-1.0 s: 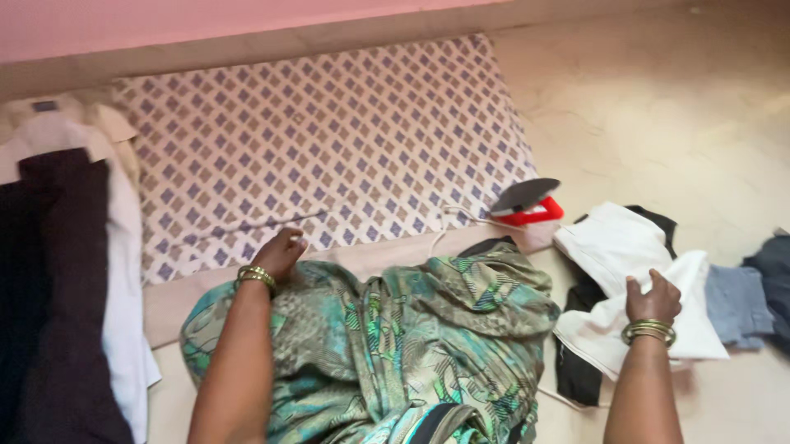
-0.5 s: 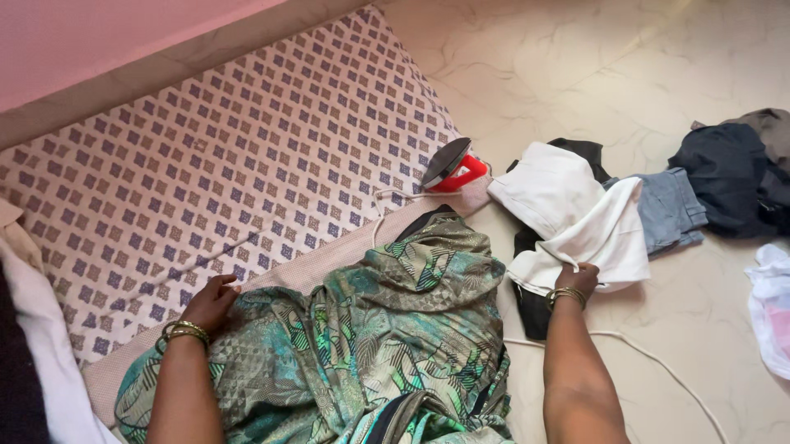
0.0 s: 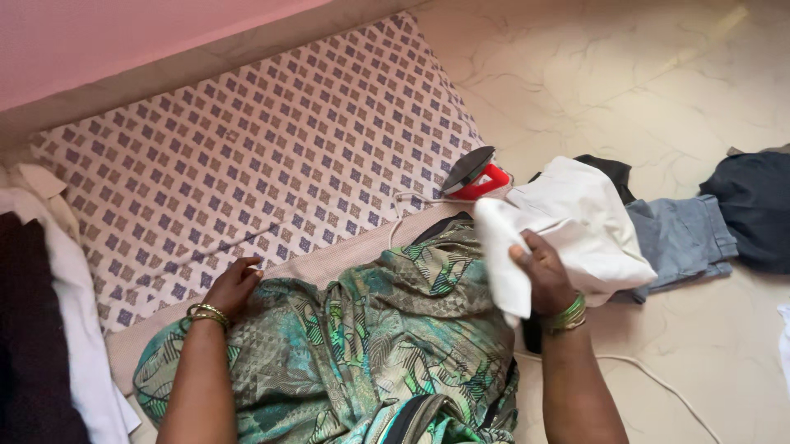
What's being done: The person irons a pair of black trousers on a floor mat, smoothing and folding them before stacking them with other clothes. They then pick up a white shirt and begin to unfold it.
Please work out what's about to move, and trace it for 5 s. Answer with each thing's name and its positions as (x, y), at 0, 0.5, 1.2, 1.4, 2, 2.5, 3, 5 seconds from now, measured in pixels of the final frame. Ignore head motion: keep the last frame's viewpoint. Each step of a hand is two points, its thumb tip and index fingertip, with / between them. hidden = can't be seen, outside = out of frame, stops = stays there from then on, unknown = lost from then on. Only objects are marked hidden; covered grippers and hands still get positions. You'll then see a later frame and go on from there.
white trousers: (568, 234) (420, 268) (434, 252) (434, 252) (434, 252) (434, 252) (431, 250) (372, 182)
black garment: (605, 175) (605, 175) (605, 175) (605, 175) (554, 227) (546, 231) (552, 213) (552, 213)
blue-grey jeans: (676, 242) (676, 242) (676, 242) (676, 242) (644, 233) (618, 276) (597, 268) (597, 268)
left hand: (261, 274)/(258, 262) (280, 272)/(282, 257) (276, 270)/(275, 256) (272, 271)/(272, 257) (269, 271)/(268, 258) (271, 271)/(270, 257) (281, 271)/(279, 253) (69, 289)/(103, 268)
right hand: (516, 253)/(505, 243) (367, 301)/(359, 307) (534, 280)/(564, 266) (552, 270)/(608, 262) (551, 268)/(572, 270) (521, 301)/(531, 313) (489, 246)/(492, 225) outside

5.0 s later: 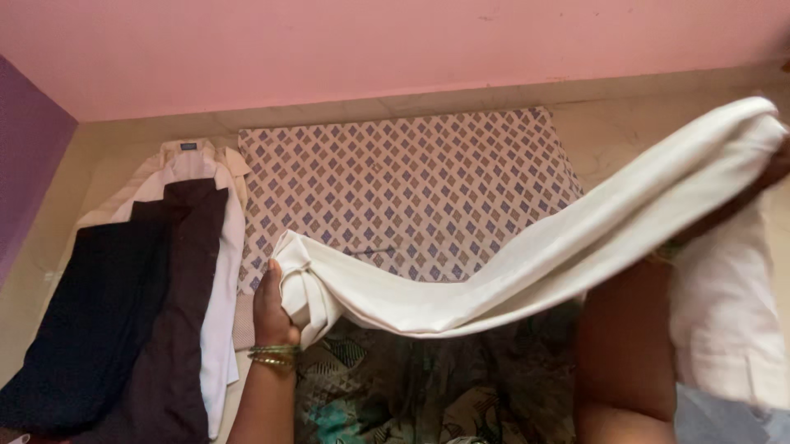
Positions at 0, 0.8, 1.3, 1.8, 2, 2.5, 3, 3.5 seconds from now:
white trousers: (531, 274) (390, 199) (384, 198) (405, 244) (403, 247) (406, 244) (409, 243) (408, 251)
left hand: (272, 264)/(291, 255) (380, 236)/(376, 231) (367, 231)/(359, 224) (397, 253)/(397, 247) (370, 228)/(350, 212) (415, 301)/(425, 294) (416, 266)/(413, 250) (402, 269)/(420, 257)
right hand: outside/(778, 19) (441, 253)/(439, 250) (427, 249)/(425, 245) (439, 237)/(450, 228) (435, 239)/(446, 228) (455, 224)/(458, 219) (434, 244)/(443, 236) (438, 234)/(430, 240)

